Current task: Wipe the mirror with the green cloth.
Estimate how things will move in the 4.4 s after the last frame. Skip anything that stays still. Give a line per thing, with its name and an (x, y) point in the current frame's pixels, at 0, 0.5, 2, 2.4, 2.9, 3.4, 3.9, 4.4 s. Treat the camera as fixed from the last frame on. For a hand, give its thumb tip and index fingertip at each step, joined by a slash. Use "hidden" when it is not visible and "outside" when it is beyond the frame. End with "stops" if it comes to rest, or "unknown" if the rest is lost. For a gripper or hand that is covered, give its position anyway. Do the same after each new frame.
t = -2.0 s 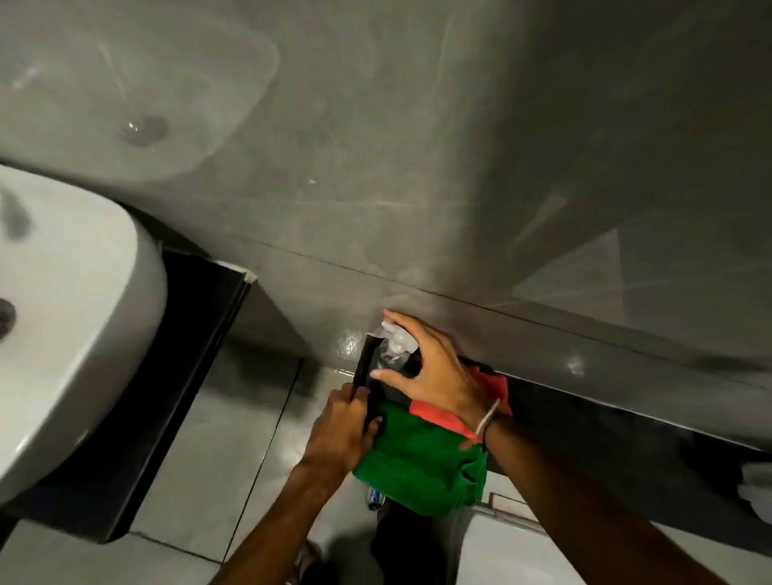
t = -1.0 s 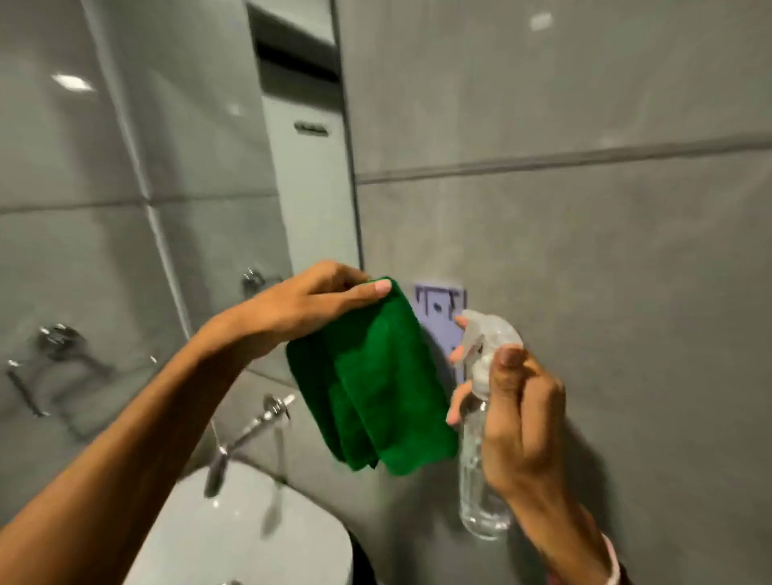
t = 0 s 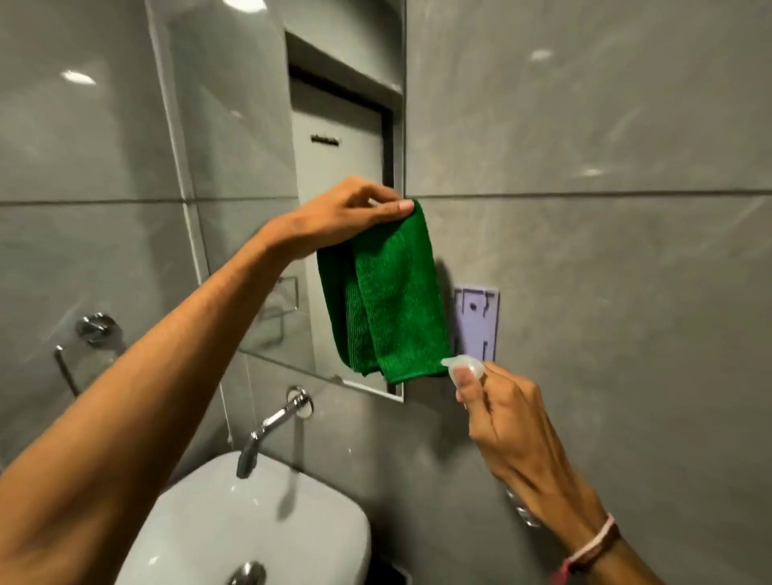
green cloth: (384, 296) (429, 528) (293, 114) outside (209, 172) (381, 34) (221, 247) (342, 323)
clear spray bottle: (489, 428) outside hidden hidden hidden hidden hidden hidden
left hand: (411, 206)/(402, 237) (448, 442)/(422, 464) (98, 62)/(137, 30) outside (202, 144)/(178, 144) (422, 44)/outside (217, 226)/(194, 217) (335, 299)/(302, 298)
right hand: (465, 360)/(445, 366) outside (374, 56)/(383, 44) (414, 86)/(422, 21) (411, 84)/(415, 6) (430, 111)/(446, 28) (406, 112)/(415, 21) (399, 101)/(410, 23)

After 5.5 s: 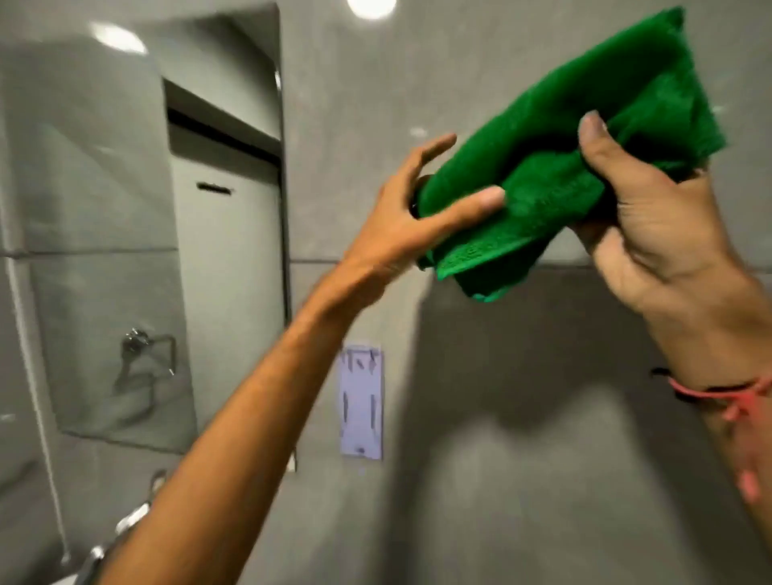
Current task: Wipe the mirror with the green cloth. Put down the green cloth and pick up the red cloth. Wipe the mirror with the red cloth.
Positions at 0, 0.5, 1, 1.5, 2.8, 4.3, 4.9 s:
green cloth: (561, 163) outside outside outside hidden hidden hidden
red cloth: hidden outside outside outside (146, 287) (231, 102) (71, 371)
left hand: (497, 207)/(460, 151) outside outside outside (61, 244)/(119, 211) (280, 141)/(277, 85) (71, 358)/(38, 353)
right hand: (575, 128)/(583, 112) outside outside outside (284, 212)/(296, 155) (294, 161)/(301, 105) (249, 122)/(236, 61)

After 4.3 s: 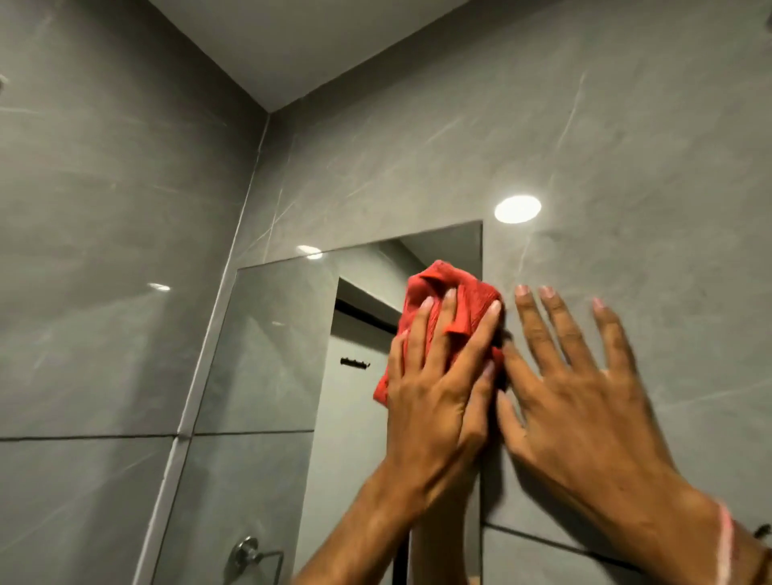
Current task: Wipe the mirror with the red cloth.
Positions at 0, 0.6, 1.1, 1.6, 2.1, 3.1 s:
red cloth: (440, 326) outside (326, 500) (402, 320) outside hidden
left hand: (492, 368)/(495, 308) outside/(147, 584) (347, 467)/(310, 443) (422, 362)/(406, 320) outside unknown
right hand: (503, 391)/(508, 323) (433, 334)/(428, 280) (507, 402)/(511, 327) (515, 410)/(521, 323) (513, 414)/(518, 326) unknown

